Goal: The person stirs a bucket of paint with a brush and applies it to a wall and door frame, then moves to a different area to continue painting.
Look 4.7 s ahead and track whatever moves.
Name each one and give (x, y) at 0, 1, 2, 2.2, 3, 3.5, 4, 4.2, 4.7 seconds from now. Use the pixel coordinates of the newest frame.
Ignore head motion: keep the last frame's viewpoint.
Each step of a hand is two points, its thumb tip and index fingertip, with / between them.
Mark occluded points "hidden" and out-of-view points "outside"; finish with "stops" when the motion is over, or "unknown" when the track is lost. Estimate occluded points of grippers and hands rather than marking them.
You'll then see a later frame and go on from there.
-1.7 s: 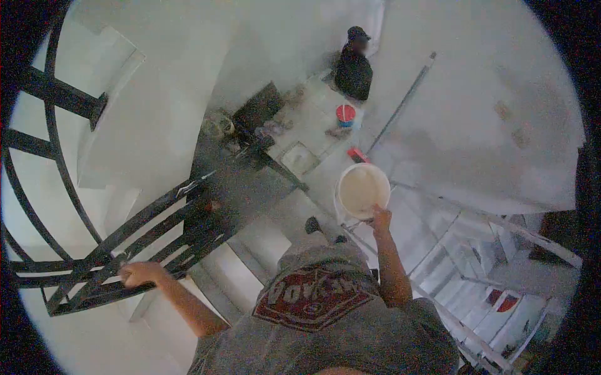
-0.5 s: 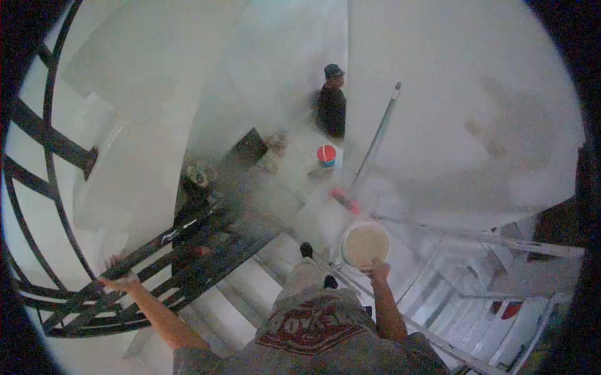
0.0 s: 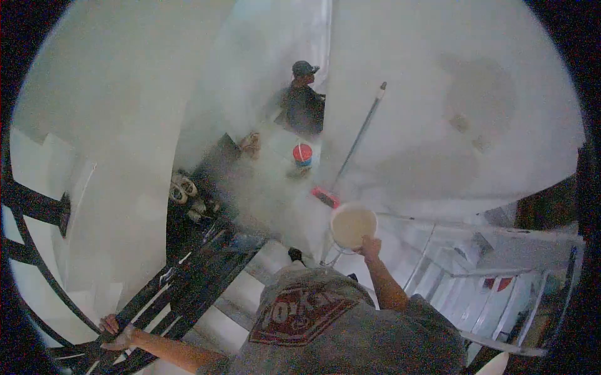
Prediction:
white and blue paint bucket: (353, 226) (351, 203) (362, 232) (364, 236) (356, 224) (352, 188) (346, 161) (340, 162) (314, 152)
left hand: (102, 342)/(102, 325) (99, 329)/(106, 325) (104, 327)/(110, 323) (106, 329)/(111, 324) (138, 313)/(139, 289) (136, 297)/(132, 294) (149, 279)/(137, 281) (138, 291)/(133, 290) (138, 295)/(133, 303)
right hand: (362, 235)/(366, 238) (356, 213)/(358, 215) (366, 236)/(367, 239) (362, 251)/(368, 246) (358, 242)/(365, 236) (358, 205)/(361, 199) (356, 165)/(357, 168) (349, 166)/(349, 169) (324, 153)/(325, 156)

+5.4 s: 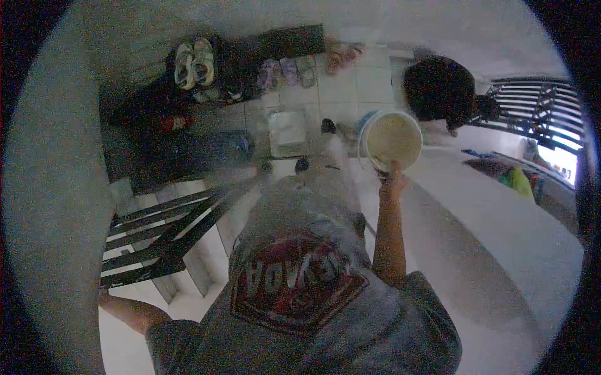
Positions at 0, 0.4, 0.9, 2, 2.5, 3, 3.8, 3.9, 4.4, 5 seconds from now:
white and blue paint bucket: (392, 141) (391, 81) (379, 37) outside (383, 17) (360, 11) (349, 7) (348, 7) (353, 10) (337, 15)
small paint brush: (382, 162) hidden hidden hidden hidden hidden (357, 3) (357, 0) outside outside
left hand: (86, 274)/(85, 275) (97, 272)/(97, 275) (156, 132)/(153, 134) (347, 10)/(346, 20) (388, 26)/(384, 36) (366, 22)/(362, 33) (360, 16)/(352, 28) (359, 17)/(350, 28) (371, 23)/(360, 25) (351, 26)/(344, 29)
right hand: (386, 161)/(393, 161) (395, 97)/(397, 99) (389, 46)/(390, 54) outside (403, 14)/(398, 1) (375, 3)/outside (360, 2)/(354, 0) (361, 2)/outside (364, 1)/outside outside

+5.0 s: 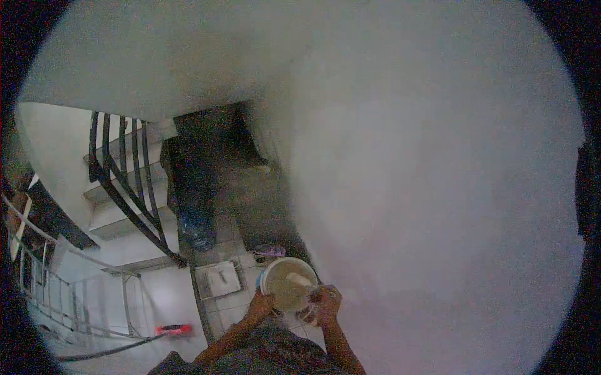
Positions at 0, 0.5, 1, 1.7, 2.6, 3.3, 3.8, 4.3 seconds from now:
white and blue paint bucket: (287, 285) (271, 245) (245, 212) (247, 218) (250, 218) (261, 222) (250, 203) (256, 216)
small paint brush: (301, 280) (309, 173) (304, 67) (315, 55) (311, 45) (322, 45) (312, 45) (303, 47)
left hand: (277, 300)/(274, 295) (254, 252)/(252, 240) (231, 216)/(230, 208) (236, 221)/(234, 215) (238, 224)/(237, 215) (244, 230)/(245, 219) (236, 204)/(236, 198) (239, 220)/(239, 208)
right hand: (319, 288)/(317, 291) (324, 185)/(323, 191) (307, 78)/(307, 75) (313, 62)/(317, 61) (310, 54)/(316, 50) (315, 55)/(320, 52) (309, 60)/(310, 51) (302, 57)/(307, 54)

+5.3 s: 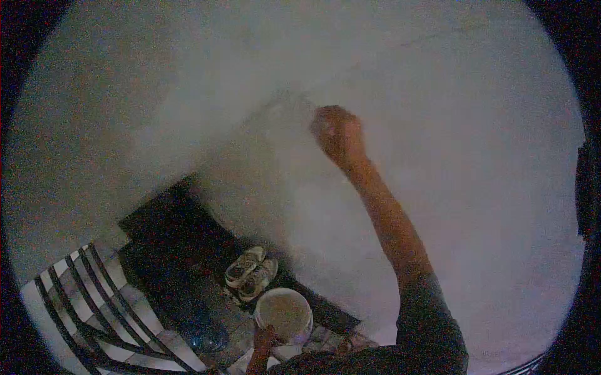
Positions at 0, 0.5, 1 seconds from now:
white and blue paint bucket: (284, 316) (278, 318) (274, 326)
small paint brush: (311, 108) (354, 67) (352, 83)
left hand: (269, 327)/(266, 317) (263, 332)/(254, 315) (263, 336)/(252, 326)
right hand: (318, 121)/(322, 109) (350, 86)/(358, 80) (339, 103)/(347, 97)

